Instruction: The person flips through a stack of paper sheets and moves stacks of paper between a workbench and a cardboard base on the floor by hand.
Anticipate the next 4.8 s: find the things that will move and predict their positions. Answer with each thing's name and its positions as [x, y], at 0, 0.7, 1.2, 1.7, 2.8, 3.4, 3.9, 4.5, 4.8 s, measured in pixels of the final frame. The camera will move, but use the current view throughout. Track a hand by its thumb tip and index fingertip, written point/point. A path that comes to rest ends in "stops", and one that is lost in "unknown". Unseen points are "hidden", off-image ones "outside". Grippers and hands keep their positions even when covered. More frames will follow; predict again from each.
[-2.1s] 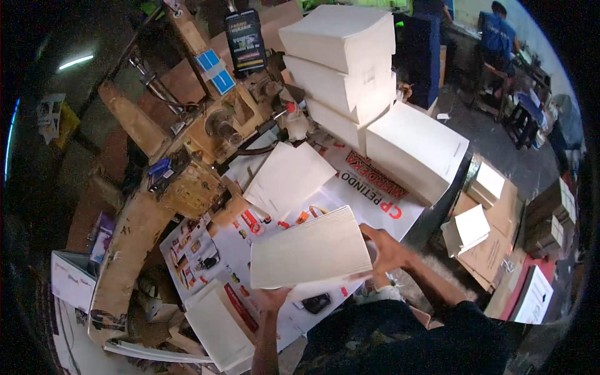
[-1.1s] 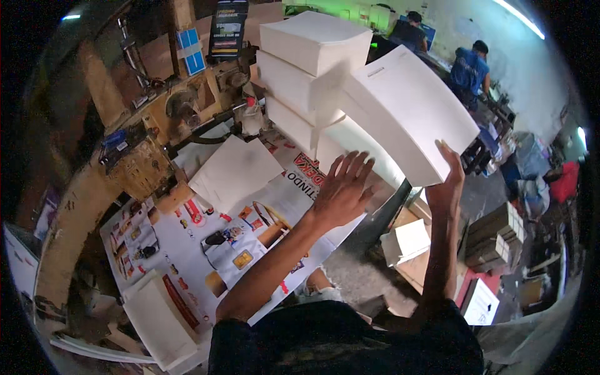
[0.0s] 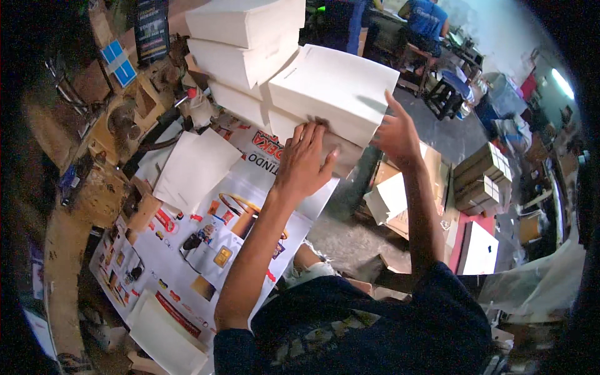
thick stack of white paper: [333, 89] [319, 103] stops
thin stack of cream paper sheets: [167, 336] [167, 336] [167, 336] [167, 345] [162, 342] [203, 284] [309, 192] [289, 204] [289, 204]
stack of cream paper sheets: hidden hidden hidden hidden [184, 327] [184, 327] [184, 322] [186, 324] [240, 301]
left hand: [336, 148]/[319, 125] [276, 193]/[254, 171] [170, 370]/outside [167, 346]/[171, 353] [178, 355]/[173, 357] [187, 343]/[182, 333] [177, 339]/[163, 349] [179, 338]/[156, 349] [210, 330]/[171, 321]
right hand: [389, 97]/[366, 101] [384, 170]/[374, 177] [266, 230]/[269, 232] [228, 269]/[232, 267] [204, 323]/[195, 314] [239, 277]/[231, 266] [339, 204]/[342, 184] [222, 297]/[213, 284] [212, 321]/[176, 313]

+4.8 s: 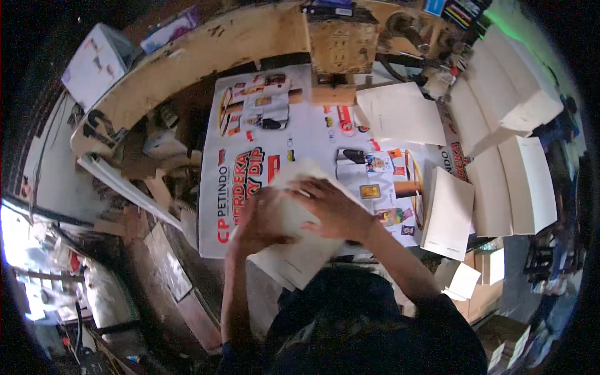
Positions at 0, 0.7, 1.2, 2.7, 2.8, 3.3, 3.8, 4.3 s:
stack of cream paper sheets: [300, 228] [321, 240] [310, 225] [310, 181] [309, 176] [318, 185] [296, 196] [301, 171]
left hand: [290, 229]/[260, 187] [306, 289]/[305, 279] [299, 225]/[292, 223] [263, 184]/[257, 167] [273, 201]/[247, 174] [313, 208]/[281, 178] [297, 208]/[278, 189] [318, 185]/[298, 169]
right hand: [305, 225]/[288, 189] [329, 224]/[333, 188] [329, 218]/[348, 211] [347, 217]/[352, 134] [361, 203]/[352, 138] [323, 213]/[298, 143] [324, 218]/[319, 148] [339, 178]/[349, 148]

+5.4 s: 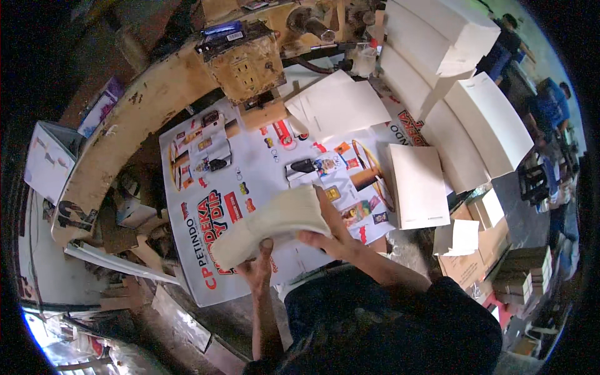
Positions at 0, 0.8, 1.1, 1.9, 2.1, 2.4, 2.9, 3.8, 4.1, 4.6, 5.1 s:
stack of cream paper sheets: [272, 223] [283, 240] [287, 234] [269, 238] [266, 235] [277, 234] [369, 253] [419, 186] [421, 195] [338, 231] [276, 228]
left hand: [270, 241]/[244, 229] [282, 257]/[235, 245] [282, 251]/[236, 241] [272, 251]/[247, 242] [272, 251]/[245, 243] [286, 250]/[254, 237] [316, 231]/[336, 204] [331, 201]/[320, 182] [325, 216]/[316, 197] [307, 243]/[288, 215] [266, 261]/[248, 246]
right hand: [298, 244]/[301, 190] [306, 261]/[328, 183] [311, 263]/[335, 165] [314, 250]/[310, 201] [315, 245]/[315, 214] [322, 245]/[324, 206] [389, 277]/[386, 235] [422, 228]/[410, 222] [423, 227]/[426, 217] [376, 240]/[361, 202] [312, 207]/[295, 161]

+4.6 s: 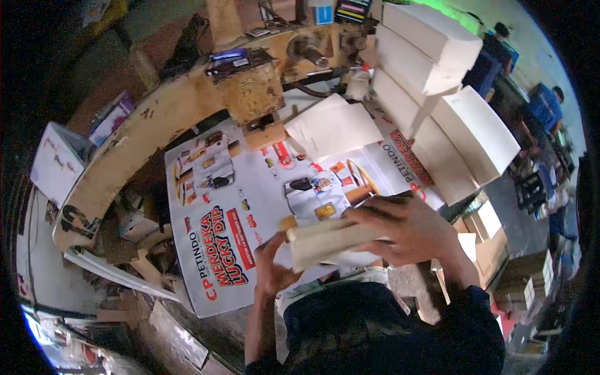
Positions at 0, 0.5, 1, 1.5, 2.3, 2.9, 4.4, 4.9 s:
stack of cream paper sheets: [336, 240] [278, 243] [273, 246] [264, 261] [273, 261] [268, 264] stops
left hand: [307, 253]/[290, 227] [268, 274]/[252, 259] [283, 268]/[259, 249] [237, 275]/[248, 259] [233, 290]/[242, 274] [255, 281]/[242, 266] [246, 283]/[237, 267] [266, 279]/[245, 264]
right hand: [370, 245]/[354, 210] [311, 216]/[297, 177] [308, 191]/[279, 193] [390, 28]/[391, 2] [388, 7]/outside [387, 10]/outside [389, 10]/outside [386, 19]/outside

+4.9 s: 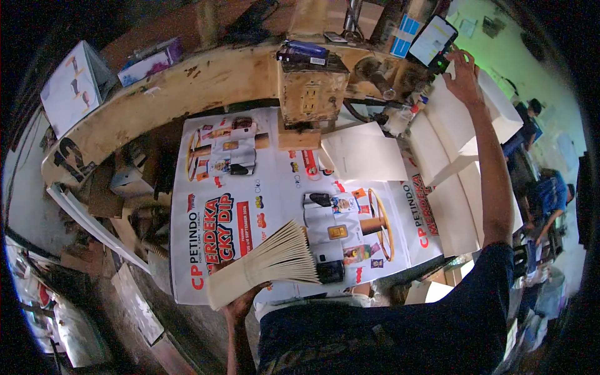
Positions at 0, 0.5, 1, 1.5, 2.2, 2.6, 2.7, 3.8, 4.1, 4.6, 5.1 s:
left hand: [259, 280]/[238, 259] [231, 279]/[236, 257] [218, 276]/[231, 260] [263, 284]/[239, 263] [217, 282]/[233, 260] [237, 282]/[235, 259] [235, 280]/[233, 259] [253, 289]/[228, 265] [246, 284]/[214, 266] [248, 285]/[225, 264] [250, 283]/[223, 266]
right hand: [447, 70]/[447, 49] [443, 77]/[443, 65] [437, 83]/[436, 70] [432, 80]/[430, 63] [441, 83]/[440, 68] [434, 84]/[430, 60] [433, 83]/[429, 59] [430, 99]/[439, 85] [408, 106]/[421, 86] [429, 77]/[433, 55] [430, 98]/[442, 83]

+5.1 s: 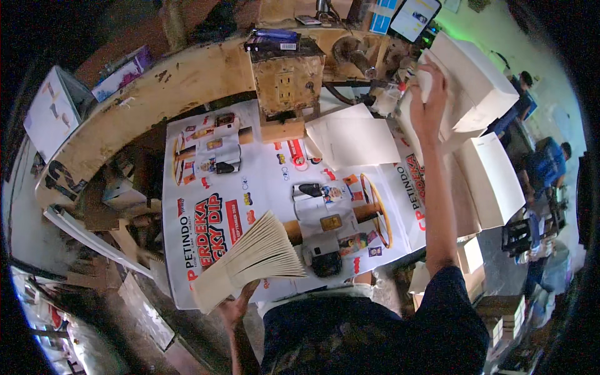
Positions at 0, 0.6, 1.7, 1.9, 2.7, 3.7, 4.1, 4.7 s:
stack of cream paper sheets: [247, 261] [250, 258] [262, 272] [257, 263] [300, 279] [283, 250] [288, 266] [290, 257]
left hand: [246, 283]/[217, 270] [257, 281]/[239, 268] [262, 290]/[234, 277] [252, 298]/[221, 280] [286, 324]/[278, 307] [259, 271]/[247, 252] [250, 275]/[238, 261] [257, 277]/[250, 263]
right hand: [411, 73]/[422, 56] [302, 243]/[273, 210] [277, 280]/[275, 236] [275, 288]/[277, 245] [342, 287]/[344, 274] [307, 257]/[316, 226] [317, 251]/[321, 230] [323, 257]/[325, 239]

